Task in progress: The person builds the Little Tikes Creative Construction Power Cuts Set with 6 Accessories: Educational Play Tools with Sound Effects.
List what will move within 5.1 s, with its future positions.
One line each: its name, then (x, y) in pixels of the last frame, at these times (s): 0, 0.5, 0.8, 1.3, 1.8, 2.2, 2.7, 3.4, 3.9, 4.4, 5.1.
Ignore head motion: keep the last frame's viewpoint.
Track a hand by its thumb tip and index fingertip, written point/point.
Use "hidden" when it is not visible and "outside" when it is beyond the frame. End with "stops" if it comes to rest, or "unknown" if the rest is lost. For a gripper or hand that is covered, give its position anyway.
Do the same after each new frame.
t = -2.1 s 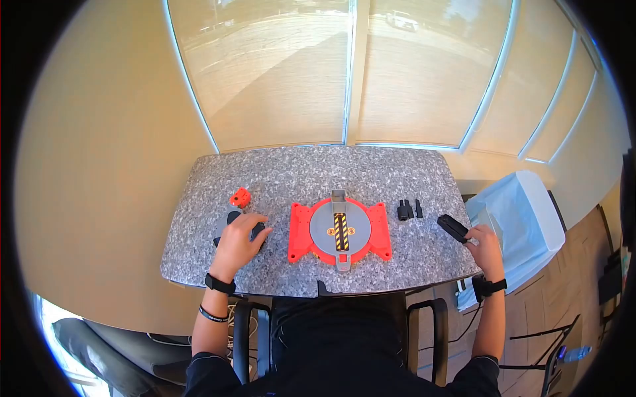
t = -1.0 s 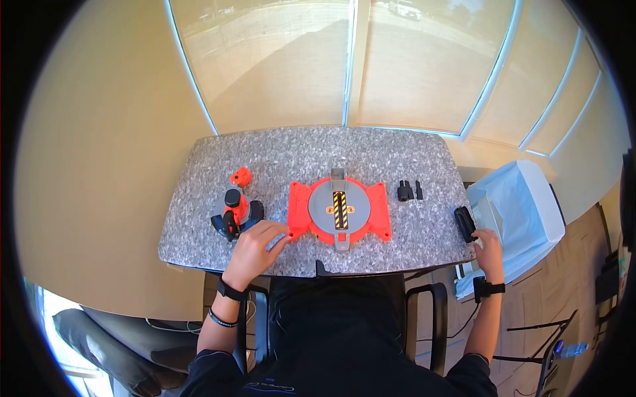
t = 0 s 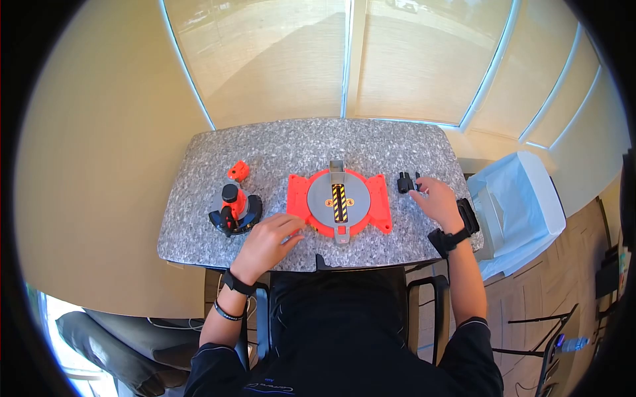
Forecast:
black knob screw: (401, 184) (399, 177) (398, 175) (405, 172) (382, 220) (367, 237) (356, 253) (366, 255) (379, 245) (379, 248) (381, 251)
left hand: (301, 236)/(302, 224) (304, 225)/(307, 210) (303, 221)/(305, 206) (305, 219)/(307, 203) (316, 225)/(323, 205) (315, 229)/(323, 209) (319, 232)/(326, 212) (323, 236)/(329, 220) (324, 249)/(329, 229) stops
right hand: (412, 192)/(418, 182) (395, 183)/(405, 177) (394, 183)/(404, 176) (406, 183)/(413, 171) (386, 235)/(385, 220) (368, 251)/(369, 234) (357, 264)/(360, 251) (363, 265)/(365, 251) (378, 254)/(379, 240) (377, 257)/(381, 243) (379, 257)/(386, 246)

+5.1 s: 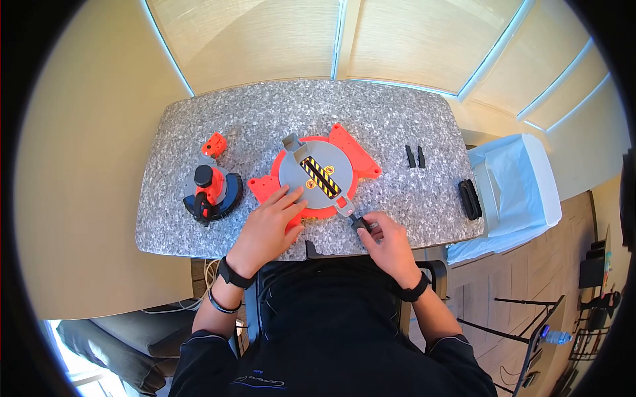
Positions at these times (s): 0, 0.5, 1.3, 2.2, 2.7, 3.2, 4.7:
black knob screw: (361, 225) (362, 226) (364, 228) (366, 232) (367, 235) (366, 235) (372, 241)
right hand: (360, 229)/(367, 217) (359, 232)/(367, 217) (366, 232)/(371, 220) (363, 240)/(369, 221) (363, 244)/(368, 221) (366, 242)/(372, 222) (369, 245)/(375, 226)

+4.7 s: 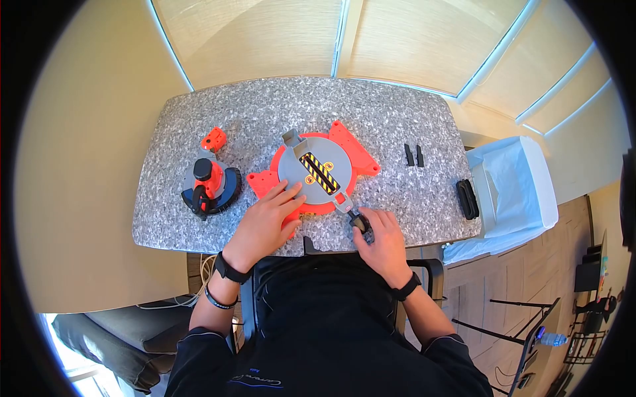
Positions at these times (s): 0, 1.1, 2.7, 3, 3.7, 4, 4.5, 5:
black knob screw: (359, 223) (361, 226) (364, 231) (365, 231) (369, 234) stops
right hand: (356, 227)/(362, 208) (355, 232)/(363, 210) (357, 237)/(367, 213) (360, 237)/(369, 214) (362, 238)/(370, 216) (364, 241)/(371, 219) (366, 243)/(373, 222) (366, 242)/(376, 227)

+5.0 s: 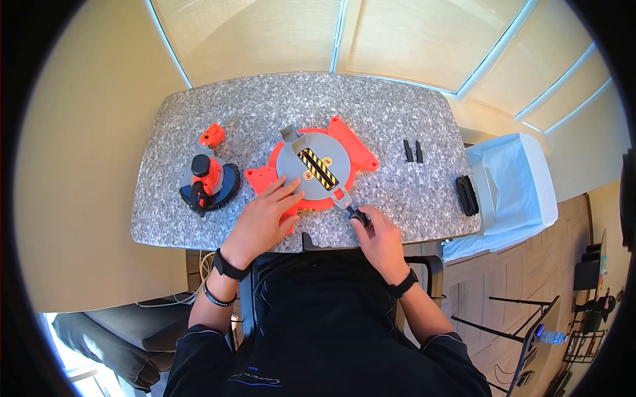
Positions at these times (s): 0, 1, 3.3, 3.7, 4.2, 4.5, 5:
black knob screw: (359, 216) (360, 219) (364, 225) (366, 227) stops
right hand: (352, 223)/(362, 209) (355, 225)/(365, 210) (360, 231)/(369, 210) (361, 233)/(369, 214) (362, 234)/(370, 215) (366, 232)/(373, 215) (365, 236)/(374, 219)

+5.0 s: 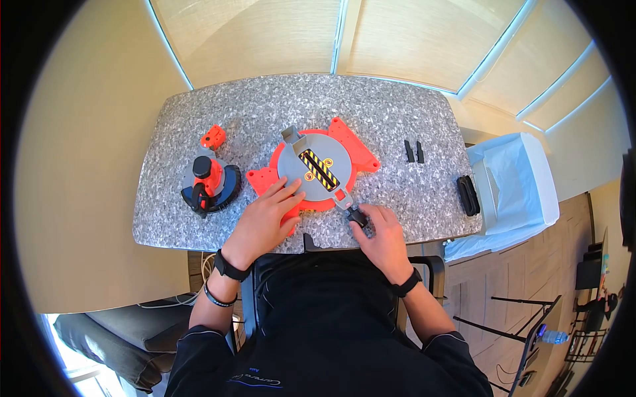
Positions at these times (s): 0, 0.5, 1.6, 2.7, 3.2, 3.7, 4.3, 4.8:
black knob screw: (357, 216) (356, 218) (360, 220) (362, 224) (362, 223) (364, 226) stops
right hand: (354, 223)/(362, 205) (354, 226)/(363, 207) (358, 226)/(364, 208) (359, 230)/(367, 208) (361, 230)/(369, 211) (362, 231)/(370, 214) stops

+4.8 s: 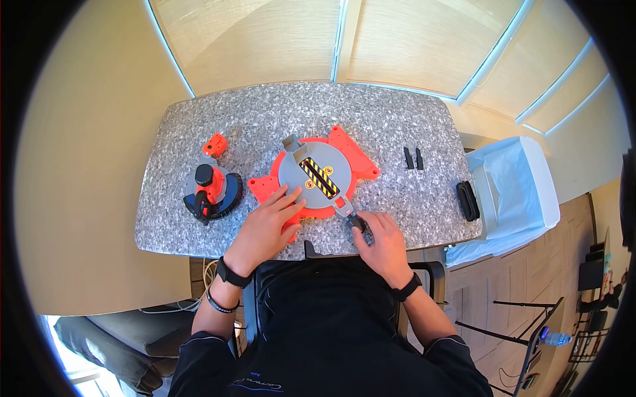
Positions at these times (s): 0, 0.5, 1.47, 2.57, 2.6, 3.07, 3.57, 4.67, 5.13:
black knob screw: (356, 223) (357, 224) (360, 226) (361, 229) (361, 229) (362, 230) (364, 229) hidden (366, 233)

